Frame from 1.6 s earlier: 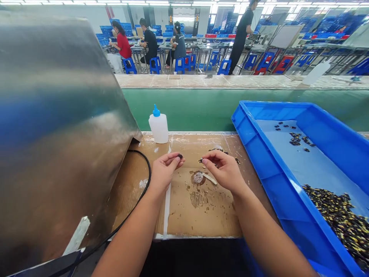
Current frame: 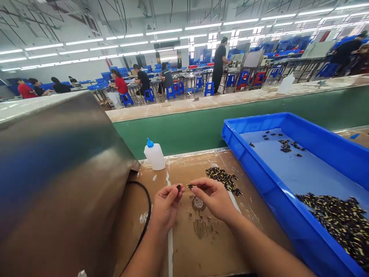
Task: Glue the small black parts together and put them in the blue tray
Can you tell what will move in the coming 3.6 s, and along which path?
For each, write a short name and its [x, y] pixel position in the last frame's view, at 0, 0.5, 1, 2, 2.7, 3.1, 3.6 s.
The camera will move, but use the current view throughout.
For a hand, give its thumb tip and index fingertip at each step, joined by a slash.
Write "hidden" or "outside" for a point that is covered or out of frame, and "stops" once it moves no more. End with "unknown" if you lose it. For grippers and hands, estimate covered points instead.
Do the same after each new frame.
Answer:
small black plastic cap: [179, 188] [180, 189] [182, 190] [185, 190] [187, 186] stops
left hand: [178, 189]/[177, 189] [179, 191]/[177, 188] [182, 192]/[179, 190] [185, 192]/[182, 191] [188, 193]/[187, 187] [186, 193]/[186, 189] [184, 193]/[186, 189]
right hand: [192, 190]/[190, 186] [192, 196]/[188, 195] [194, 196]/[189, 194] [194, 196]/[188, 194] [197, 193]/[190, 191] [195, 194]/[191, 195] [195, 195]/[190, 196]

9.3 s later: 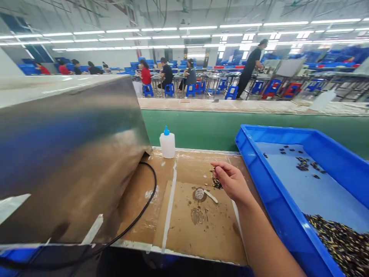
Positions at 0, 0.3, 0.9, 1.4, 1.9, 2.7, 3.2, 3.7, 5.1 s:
small black plastic cap: hidden hidden [183, 174] [184, 172] [183, 172] [189, 174] [191, 177] [185, 175] [189, 177]
small black and yellow part: [214, 169] [206, 178] [202, 188] [199, 188] [199, 189] [196, 176] [198, 177] [192, 178] [192, 178]
right hand: [216, 168]/[211, 165] [208, 177]/[204, 175] [203, 187]/[200, 189] [202, 189]/[200, 192] [202, 189]/[201, 192] [198, 176]/[198, 176] [200, 176]/[200, 177] [196, 183]/[192, 178] [197, 183]/[192, 180]

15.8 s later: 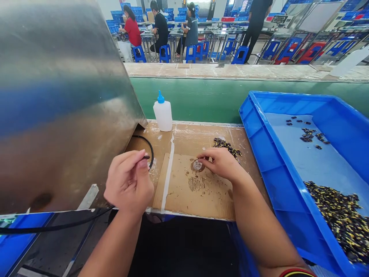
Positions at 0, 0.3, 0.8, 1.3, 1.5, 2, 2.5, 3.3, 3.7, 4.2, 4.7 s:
small black plastic cap: [146, 157] [171, 134] [171, 137] [170, 136] [170, 135] [171, 136] [172, 137] [188, 148] [190, 146] [186, 146] [182, 146]
small black and yellow part: [197, 159] [198, 160] [198, 160] [198, 161] [198, 160] [200, 159] [201, 160] [198, 149] [204, 147] [202, 145] [191, 148]
left hand: [146, 163]/[142, 154] [167, 136]/[170, 132] [170, 135]/[169, 135] [169, 137]/[169, 135] [169, 136]/[169, 135] [174, 139]/[171, 136] [174, 139]/[171, 136] [187, 153]/[187, 145] [187, 150]/[193, 146] [186, 148]/[184, 147] [181, 144]/[181, 146]
right hand: [200, 160]/[197, 161] [200, 160]/[198, 161] [200, 160]/[199, 161] [200, 160]/[199, 162] [201, 159]/[199, 161] [202, 158]/[201, 160] [204, 158]/[202, 161] [199, 148]/[201, 150] [206, 144]/[204, 146] [204, 144]/[204, 148] [193, 153]/[191, 147]

